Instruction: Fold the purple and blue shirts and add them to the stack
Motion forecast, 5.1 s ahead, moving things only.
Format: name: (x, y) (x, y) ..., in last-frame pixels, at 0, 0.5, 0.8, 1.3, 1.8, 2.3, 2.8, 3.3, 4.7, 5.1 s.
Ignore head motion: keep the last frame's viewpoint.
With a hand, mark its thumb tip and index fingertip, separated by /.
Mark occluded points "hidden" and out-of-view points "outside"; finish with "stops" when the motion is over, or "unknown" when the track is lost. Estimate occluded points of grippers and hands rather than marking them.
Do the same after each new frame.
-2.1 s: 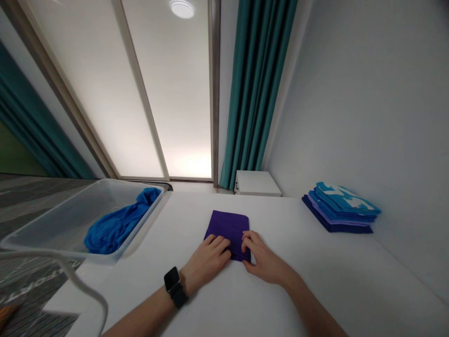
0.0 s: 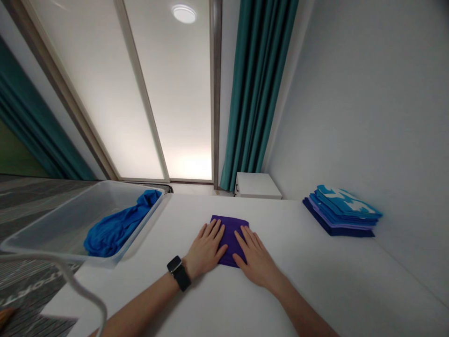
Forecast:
folded purple shirt: (229, 240) (222, 241) (222, 241) (222, 241) (222, 241) (222, 241) (222, 241) (223, 242) (221, 234) (221, 234)
left hand: (226, 246)/(226, 227) (220, 246)/(219, 227) (202, 227)/(205, 220) (220, 241)/(222, 224) (212, 238)/(214, 223) (242, 241)/(245, 225) (244, 239)/(246, 224) (209, 233)/(210, 218) (204, 227)/(206, 221) (205, 231)/(207, 223)
right hand: (235, 254)/(236, 232) (239, 240)/(241, 223) (226, 237)/(234, 221) (227, 237)/(232, 220) (254, 218)/(254, 211) (255, 216)/(247, 211) (252, 217)/(245, 210) (248, 217)/(243, 211) (244, 253)/(238, 243) (240, 223)/(237, 215)

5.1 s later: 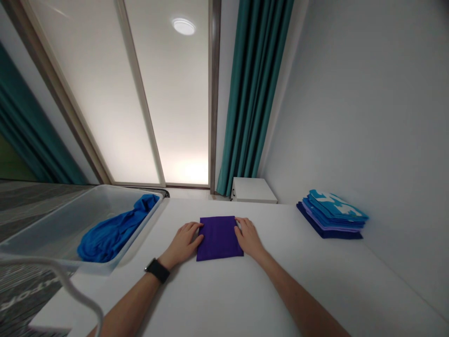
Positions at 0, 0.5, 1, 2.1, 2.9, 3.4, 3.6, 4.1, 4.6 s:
folded purple shirt: (220, 237) (219, 238) (222, 245) (242, 254) (249, 256) (249, 255) (250, 254) (276, 248) (291, 252)
left hand: (202, 235)/(205, 227) (202, 235)/(205, 227) (201, 237)/(205, 227) (221, 239)/(227, 235) (235, 231)/(234, 233) (247, 227)/(249, 225) (252, 232)/(246, 238) (265, 228)/(260, 227) (279, 231)/(280, 230)
right hand: (237, 227)/(234, 220) (233, 222)/(229, 218) (242, 233)/(242, 232) (265, 259)/(260, 261) (260, 231)/(260, 233) (256, 231)/(250, 224) (260, 231)/(255, 222) (283, 224)/(277, 216) (296, 229)/(291, 225)

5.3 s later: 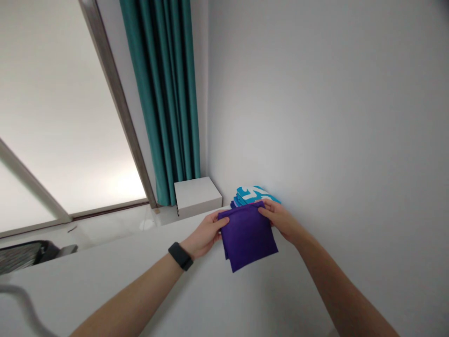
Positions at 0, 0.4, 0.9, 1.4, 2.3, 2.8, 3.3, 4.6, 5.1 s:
folded purple shirt: (248, 235) (256, 193) (258, 192) (261, 188) (262, 185) stops
left hand: (234, 219)/(236, 213) (240, 186)/(240, 183) (243, 195)/(242, 200) (247, 194)/(247, 195) (251, 192)/(244, 183) (250, 194)/(249, 191) (250, 195)/(250, 189) unknown
right hand: (257, 210)/(253, 206) (260, 180)/(256, 175) (267, 190)/(262, 184) (274, 202)/(274, 206) (276, 197)/(276, 190) (276, 202)/(273, 195) (282, 208)/(280, 195) (253, 195)/(249, 191) (254, 192)/(251, 185)

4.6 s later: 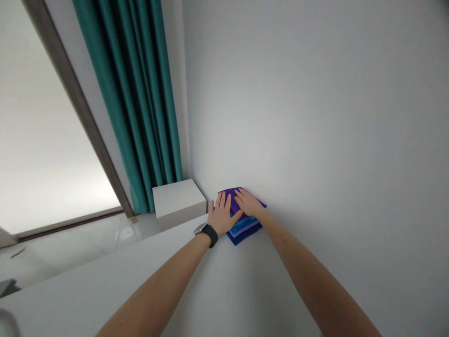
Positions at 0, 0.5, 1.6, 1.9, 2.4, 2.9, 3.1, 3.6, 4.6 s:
right hand: (237, 201)/(232, 196) (237, 198)/(234, 190) (264, 205)/(256, 194) (268, 209)/(260, 198) (253, 194)/(246, 189) (230, 197)/(228, 191) (230, 200)/(228, 191) (230, 212)/(226, 197) (254, 218)/(248, 203)

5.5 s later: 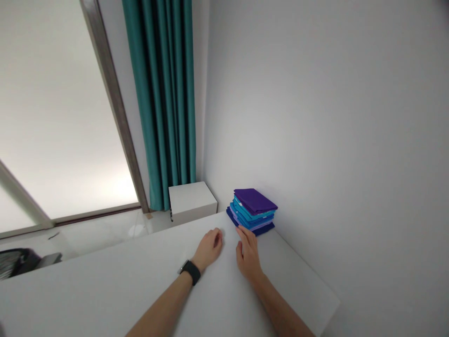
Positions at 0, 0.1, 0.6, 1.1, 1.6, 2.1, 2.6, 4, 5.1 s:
left hand: (220, 239)/(222, 241) (219, 240)/(222, 241) (216, 243)/(221, 244) (198, 244)/(198, 246) (122, 286)/(126, 287) outside unknown
right hand: (243, 242)/(237, 226) (244, 238)/(240, 221) (251, 227)/(248, 212) (217, 247)/(211, 233) (149, 288)/(132, 275) (73, 322)/(52, 313) outside outside outside

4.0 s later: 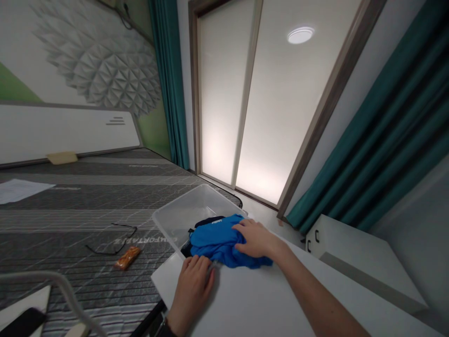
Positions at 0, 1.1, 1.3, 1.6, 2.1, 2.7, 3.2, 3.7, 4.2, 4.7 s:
bright blue shirt: (226, 242) (253, 275) (261, 278) (289, 308) outside outside (335, 333) outside outside outside
left hand: (210, 268)/(213, 272) (246, 265)/(251, 255) (265, 274)/(269, 264) (282, 266)/(286, 261) (295, 324)/(310, 304) (299, 282)/(295, 283) (289, 268)/(282, 268) (310, 310)/(309, 312) (308, 296)/(301, 302) (320, 317)/(307, 281)
right hand: (237, 244)/(231, 228) (265, 271)/(257, 250) (271, 281)/(266, 257) (301, 290)/(291, 281) outside/(350, 325) outside outside outside outside outside

